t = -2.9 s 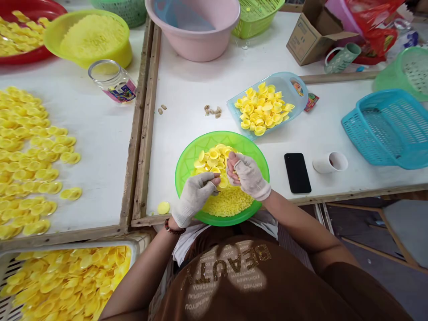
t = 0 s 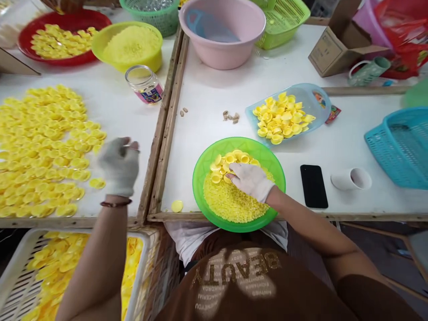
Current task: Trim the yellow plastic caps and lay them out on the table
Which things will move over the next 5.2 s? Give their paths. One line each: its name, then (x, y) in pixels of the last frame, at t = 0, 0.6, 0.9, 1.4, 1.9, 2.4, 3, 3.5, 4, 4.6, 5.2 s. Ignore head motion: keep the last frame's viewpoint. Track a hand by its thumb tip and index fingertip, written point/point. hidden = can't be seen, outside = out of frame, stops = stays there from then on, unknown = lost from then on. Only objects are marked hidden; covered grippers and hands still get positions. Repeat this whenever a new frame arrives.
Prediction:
yellow plastic cap: hidden hidden hidden (242, 187) (241, 186) (235, 179) (168, 169) (118, 170) stops
yellow plastic cap: hidden hidden hidden hidden hidden hidden hidden hidden hidden (226, 180) (239, 183)
left hand: (136, 146)/(136, 146) (228, 174)/(227, 176) (230, 177)/(231, 176) (250, 184)/(249, 186) (247, 181)/(243, 180) (239, 181)/(233, 177) (163, 169)/(163, 165) (121, 161)/(117, 164) (216, 175)/(219, 175) (227, 183)/(227, 175) (237, 189)/(237, 163)
right hand: (230, 175)/(231, 173) (234, 193)/(236, 194) (258, 157)/(258, 167) (268, 146)/(257, 164) (271, 149)/(259, 166) (241, 185)/(246, 182) (245, 185)/(239, 182) (230, 181)/(228, 169) unknown

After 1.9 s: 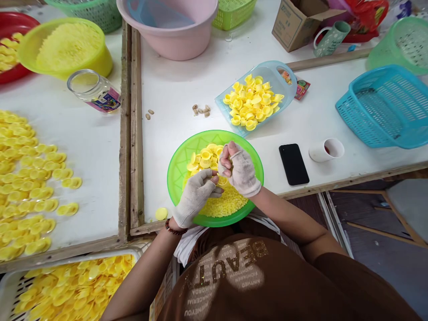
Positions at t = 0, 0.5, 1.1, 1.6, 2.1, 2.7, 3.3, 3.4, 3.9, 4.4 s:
yellow plastic cap: (221, 181) (214, 175) (143, 179) (90, 192) (85, 192) stops
yellow plastic cap: hidden hidden hidden hidden hidden (197, 181) (213, 181) (211, 180) (207, 179) (205, 178)
left hand: (221, 177)/(220, 176) (212, 178)/(208, 175) (126, 184)/(130, 178) (85, 183)/(80, 186) (191, 175)/(196, 175) (205, 181)/(205, 173) (215, 186)/(209, 160) (213, 185)/(209, 163) (211, 183)/(211, 170) (191, 174)/(197, 173)
right hand: (233, 140)/(228, 158) (216, 181)/(221, 177) (223, 180)/(217, 178) (207, 179)/(204, 167) unknown

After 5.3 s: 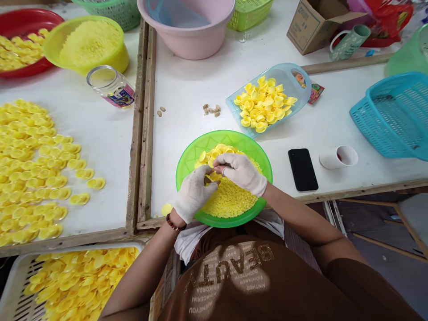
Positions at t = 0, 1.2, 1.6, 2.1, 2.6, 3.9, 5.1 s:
yellow plastic cap: (214, 176) (212, 177) (122, 194) (93, 210) (66, 226) stops
yellow plastic cap: hidden hidden hidden hidden hidden (224, 175) (88, 217)
left hand: (215, 181)/(212, 174) (214, 182)/(209, 175) (127, 197)/(121, 196) (94, 199)/(82, 202) (209, 148)/(204, 139) (222, 173)/(221, 174) (178, 165)/(178, 164)
right hand: (218, 169)/(215, 170) (231, 170)/(226, 172) (231, 180)/(229, 178) (223, 184)/(225, 180) (215, 182)/(227, 187) (229, 183)/(227, 172) (215, 201)/(220, 196)

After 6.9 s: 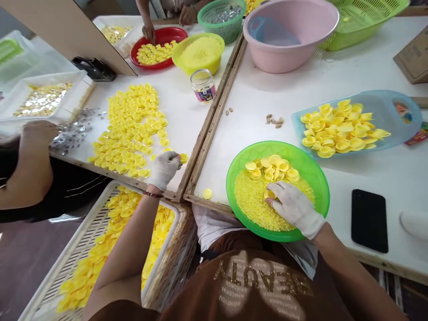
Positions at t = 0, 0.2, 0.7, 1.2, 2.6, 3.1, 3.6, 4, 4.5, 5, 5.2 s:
yellow plastic cap: hidden hidden hidden (262, 171) (210, 156) (186, 148) stops
yellow plastic cap: hidden hidden hidden hidden hidden hidden hidden hidden (278, 183) (289, 191) (288, 187)
left hand: (183, 158)/(183, 160) (175, 160)/(174, 162) (279, 182)/(276, 177) (265, 169)/(259, 166) (207, 154)/(208, 155) (185, 142)/(184, 144) (261, 169)/(261, 170) (261, 173)/(263, 175) (271, 181)/(263, 183) (283, 185)/(276, 189) (278, 183)/(272, 186)
right hand: (269, 198)/(267, 192) (272, 192)/(269, 187) (271, 186)/(271, 181) (261, 193)/(268, 202) (278, 192)/(276, 187) (268, 174)/(265, 173) (267, 176)/(263, 177) (278, 188)/(279, 186) (294, 170)/(293, 187) (326, 155)/(305, 172) (325, 157)/(308, 173)

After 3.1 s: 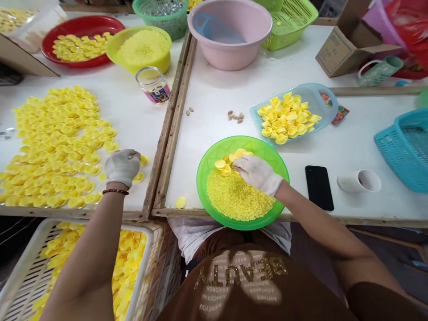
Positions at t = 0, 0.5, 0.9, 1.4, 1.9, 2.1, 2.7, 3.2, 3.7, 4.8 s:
yellow plastic cap: hidden hidden hidden (238, 179) (246, 184) (244, 181) (138, 187) (136, 192) (134, 197) (134, 197)
yellow plastic cap: hidden hidden hidden hidden hidden hidden hidden hidden (234, 163) (249, 183)
left hand: (141, 153)/(140, 155) (227, 167)/(228, 167) (229, 170)/(231, 172) (238, 177)/(232, 180) (248, 178)/(243, 183) (244, 177)/(239, 181) (138, 186)/(139, 191) (158, 173)/(157, 175) (234, 164)/(229, 161) (246, 185)/(243, 181)
right hand: (235, 170)/(233, 170) (234, 172)/(231, 174) (246, 182)/(248, 179) (254, 162)/(257, 178) (274, 144)/(263, 162) (275, 146)/(266, 162) (246, 186)/(244, 184) (244, 155)/(242, 152) (239, 185)/(237, 183) (271, 147)/(263, 164)

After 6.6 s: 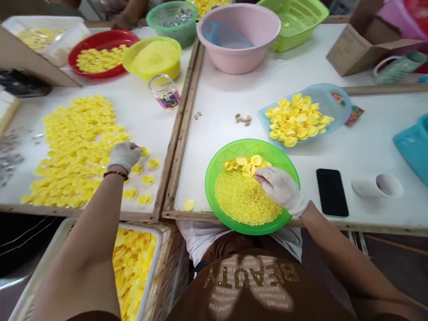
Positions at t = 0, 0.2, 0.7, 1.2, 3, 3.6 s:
yellow plastic cap: hidden hidden (242, 166) (241, 175) (177, 152) (148, 140)
left hand: (145, 150)/(141, 151) (150, 147)/(147, 147) (240, 169)/(241, 161) (242, 173)/(239, 173) (173, 148)/(171, 151) (157, 125)/(145, 132)
right hand: (259, 177)/(256, 180) (250, 167)/(250, 167) (249, 162)/(247, 165) (245, 187)/(253, 196) (260, 188)/(258, 187) (258, 170)/(254, 170)

